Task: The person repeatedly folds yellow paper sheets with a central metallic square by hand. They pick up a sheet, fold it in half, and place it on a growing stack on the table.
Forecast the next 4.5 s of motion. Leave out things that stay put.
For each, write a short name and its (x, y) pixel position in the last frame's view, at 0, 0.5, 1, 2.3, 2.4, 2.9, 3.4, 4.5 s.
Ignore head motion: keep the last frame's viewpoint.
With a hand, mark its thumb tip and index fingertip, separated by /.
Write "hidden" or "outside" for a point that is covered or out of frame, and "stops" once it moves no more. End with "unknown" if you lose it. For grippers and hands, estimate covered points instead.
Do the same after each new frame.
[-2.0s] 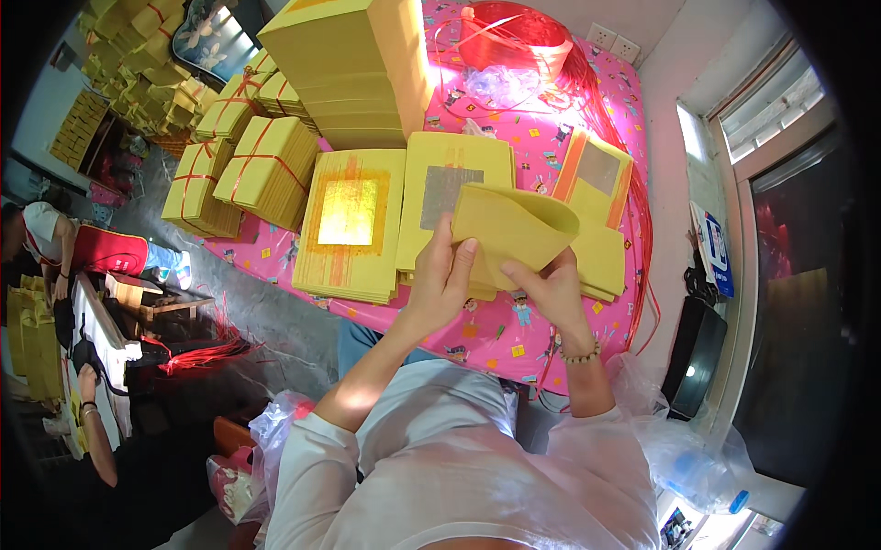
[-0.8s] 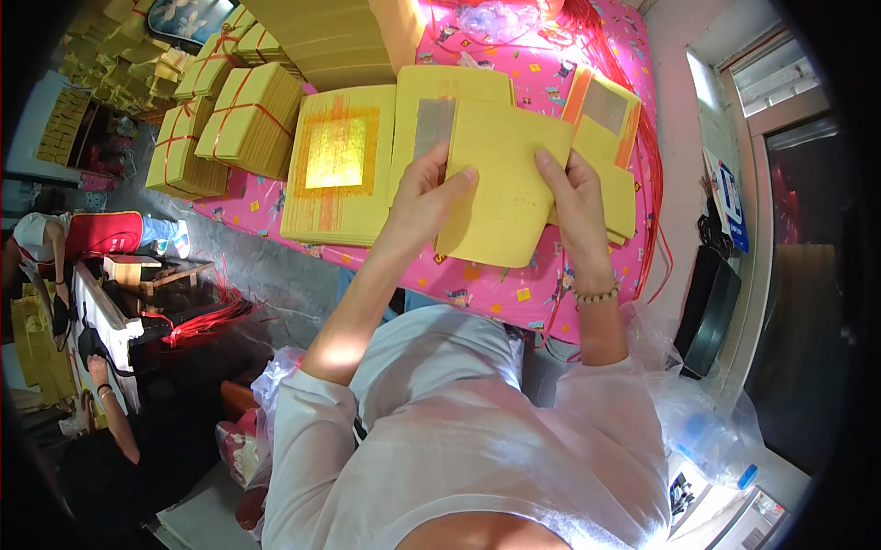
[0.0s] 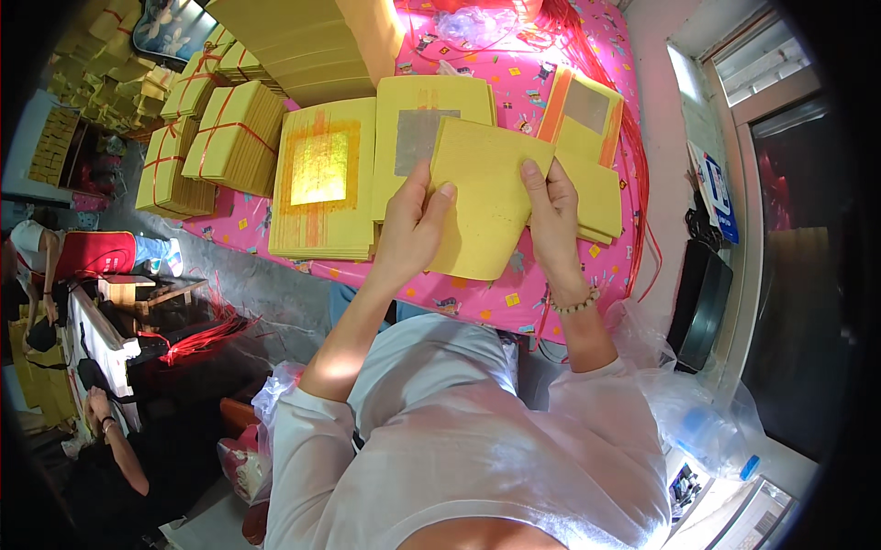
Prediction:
yellow paper sheet with silver square: (485, 197) (473, 203) (471, 192) (584, 169) (585, 177) (580, 184) stops
yellow paper sheet with silver square: (421, 132) (421, 132) (421, 132) (421, 132) (421, 132) (421, 132) (421, 132) (427, 150)
left hand: (450, 187)/(455, 161) (440, 187)/(449, 165) (441, 177)/(449, 153) (445, 180)/(440, 145) (436, 192)/(435, 161) (412, 224)/(420, 194) (408, 222)/(417, 200) (410, 224)/(413, 198)
right hand: (528, 160)/(512, 152) (508, 201)/(493, 195) (502, 218)/(488, 210) (627, 196)/(638, 188) (621, 198)/(636, 192) (604, 200)/(617, 186) (473, 227)/(480, 202) unknown

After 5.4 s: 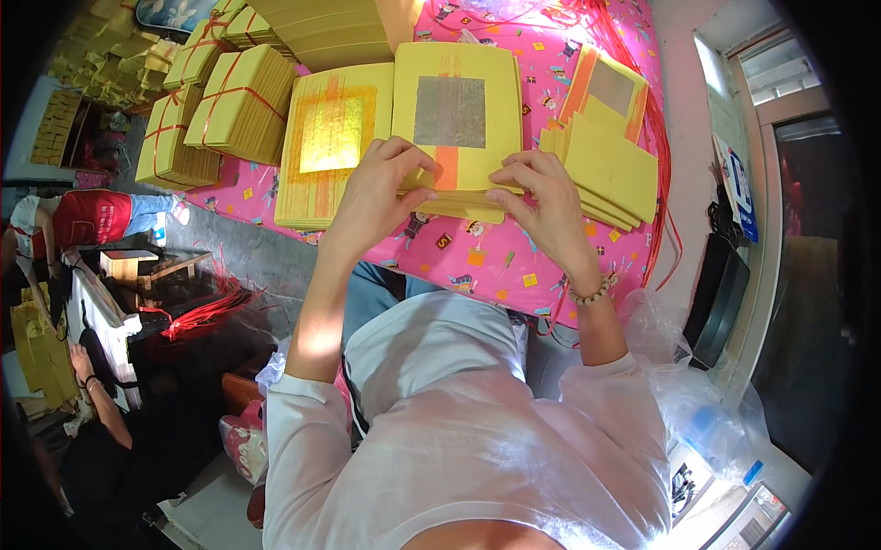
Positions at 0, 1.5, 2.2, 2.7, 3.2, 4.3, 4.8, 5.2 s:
yellow paper sheet with silver square: (453, 117) (480, 129) (491, 132) (499, 133) (505, 140) (503, 140) (499, 139) (501, 148)
left hand: (427, 194)/(431, 169) (432, 156)/(441, 129) (461, 152)/(444, 107) (465, 148)/(461, 128) (467, 152)/(461, 127) (469, 128)/(473, 100) (469, 123)/(474, 108) (472, 145)/(472, 113)
right hand: (496, 194)/(505, 180) (479, 177)/(531, 72) (484, 169)/(493, 122) (492, 158)/(512, 121) (496, 162)/(513, 131) (504, 138)/(504, 125) (503, 135)/(505, 120) (502, 149)/(505, 131)

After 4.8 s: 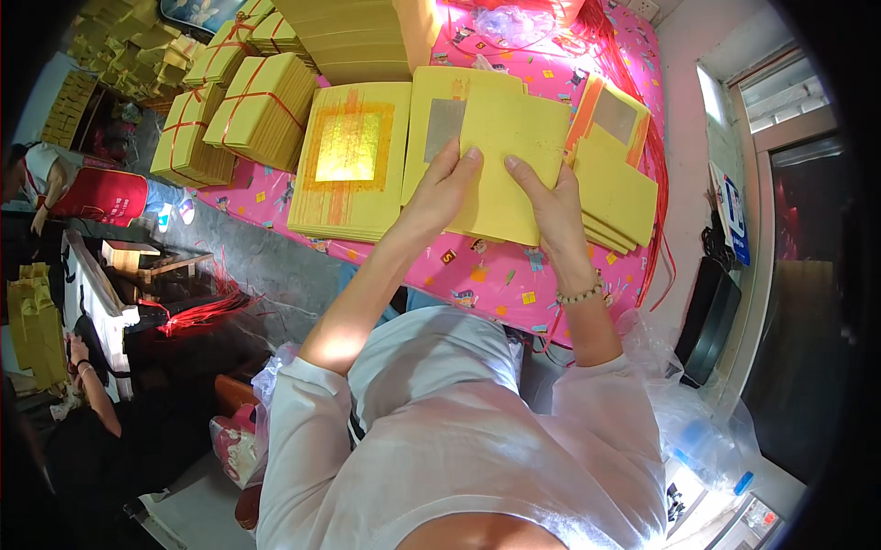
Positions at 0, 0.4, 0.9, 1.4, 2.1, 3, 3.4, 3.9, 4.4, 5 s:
yellow paper sheet with silver square: (507, 162) (511, 167) (502, 183) (503, 199) (510, 195) (496, 193) (499, 185) (496, 172) (516, 197) (585, 181)
left hand: (480, 146)/(485, 132) (482, 166)/(484, 137) (471, 182)/(472, 154) (472, 192)/(474, 167) (477, 196)/(479, 165) (465, 179)/(471, 157) (470, 167)/(478, 154) (467, 158)/(472, 143) (478, 187)/(484, 160) (482, 151)/(470, 120)
right hand: (511, 159)/(514, 145) (510, 172)/(513, 156) (517, 190)/(505, 179) (517, 206)/(504, 193) (535, 191)/(525, 181) (523, 200)/(507, 202) (524, 201)/(510, 206) (519, 225)/(510, 226) (543, 212)/(536, 200) (616, 201)/(628, 185)

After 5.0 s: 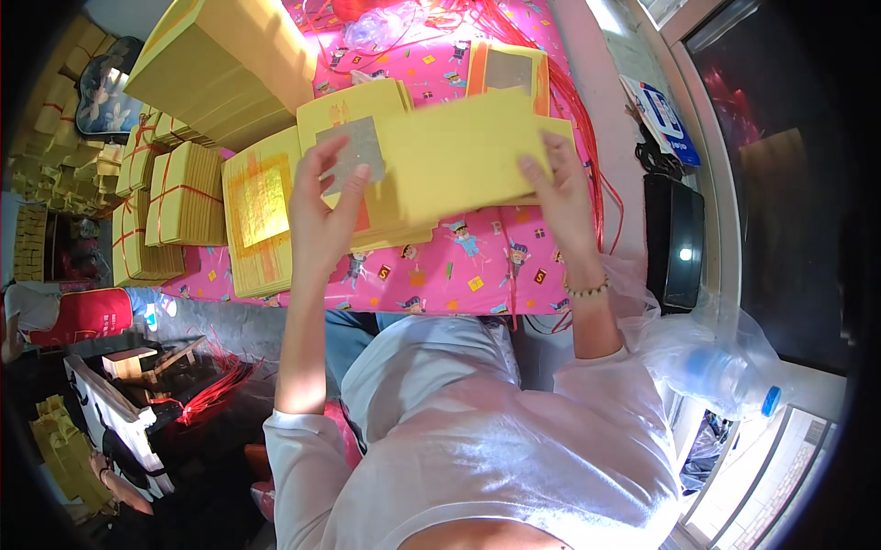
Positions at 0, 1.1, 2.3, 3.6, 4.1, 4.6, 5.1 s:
yellow paper sheet with silver square: (465, 154) (498, 142) stops
yellow paper sheet with silver square: (354, 148) (354, 148) (336, 164) (313, 151) (337, 177) (350, 173) (354, 176)
left hand: (361, 167)/(342, 142) (363, 218)/(354, 197) (352, 230)/(345, 217) (327, 189)/(327, 164) (306, 197)/(297, 174) (319, 202)/(298, 183) (327, 196)/(311, 173)
right hand: (520, 157)/(529, 136) (503, 162)/(500, 148) (410, 206)/(413, 198) (392, 157)/(409, 98) (411, 135)/(418, 94) (420, 141)/(456, 95) (445, 118)/(425, 92)

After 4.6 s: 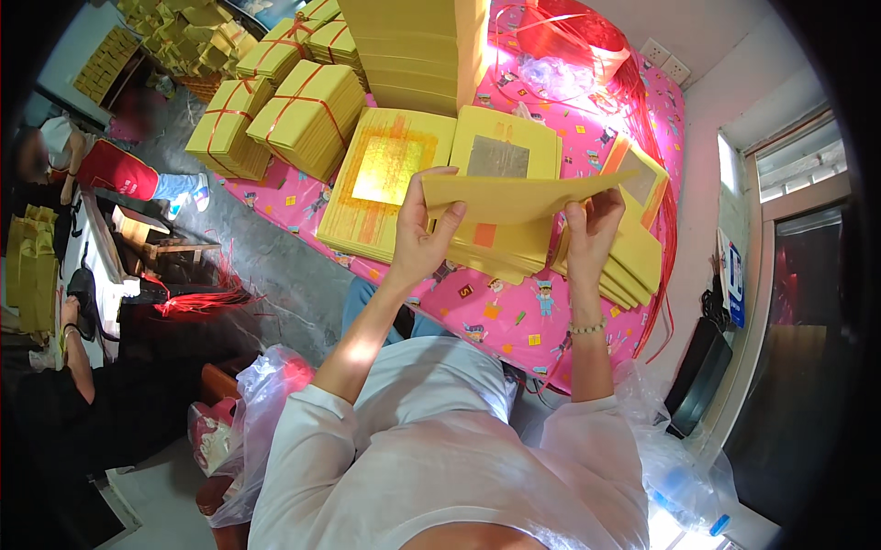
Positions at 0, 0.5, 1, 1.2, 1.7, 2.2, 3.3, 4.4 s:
yellow paper sheet with silver square: (516, 198) (521, 204) (536, 214) (537, 199) (527, 191) (528, 200) (523, 213) (534, 223)
left hand: (464, 202)/(453, 174) (476, 203)/(471, 173) (511, 212)/(506, 161) (513, 199)/(504, 155) (508, 199)/(500, 170) (507, 207)/(502, 174) (494, 178)/(513, 185) (503, 221)/(501, 196)
right hand: (566, 202)/(605, 179) (600, 198)/(587, 164) (562, 193)/(527, 176) (560, 188)/(538, 177) (524, 218)/(547, 174) (524, 224)/(532, 198) (539, 214)/(534, 199) unknown

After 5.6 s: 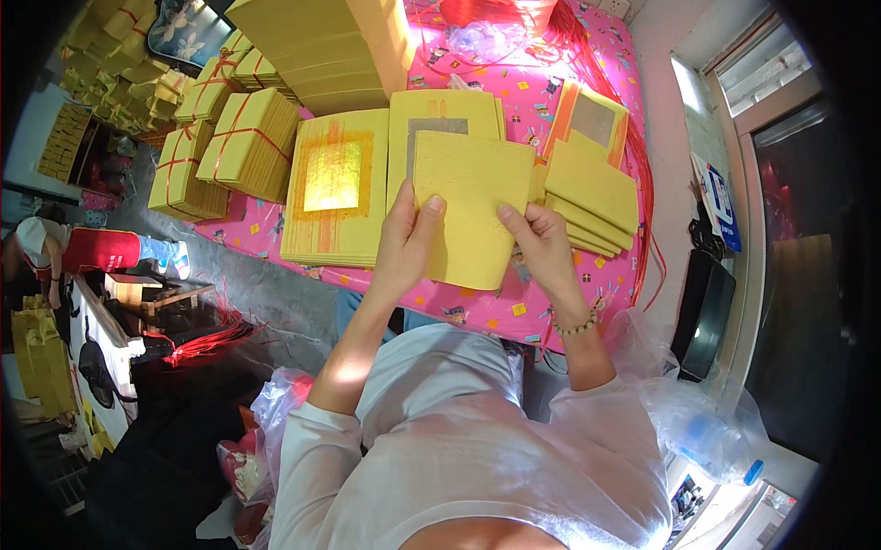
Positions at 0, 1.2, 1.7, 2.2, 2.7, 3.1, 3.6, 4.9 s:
yellow paper sheet with silver square: (469, 208) (440, 192) (475, 230) (489, 244) (590, 172) (583, 203) (583, 239) (586, 226)
stack of folded yellow papers: (585, 205) (585, 205) (585, 205) (585, 205) (585, 205) (583, 216) (579, 251) (586, 249)
left hand: (437, 196)/(442, 175) (411, 193)/(410, 179) (446, 221)/(439, 204) (472, 221)/(475, 195) (560, 159)/(547, 123) (557, 195)/(537, 156) (554, 247)/(532, 201) (416, 229)/(415, 213)
right hand: (501, 212)/(486, 211) (479, 255)/(471, 258) (519, 205)/(507, 203) (541, 229)/(543, 210) (623, 199)/(637, 197) (606, 224)/(620, 216) (605, 268)/(619, 254) (473, 224)/(477, 218)

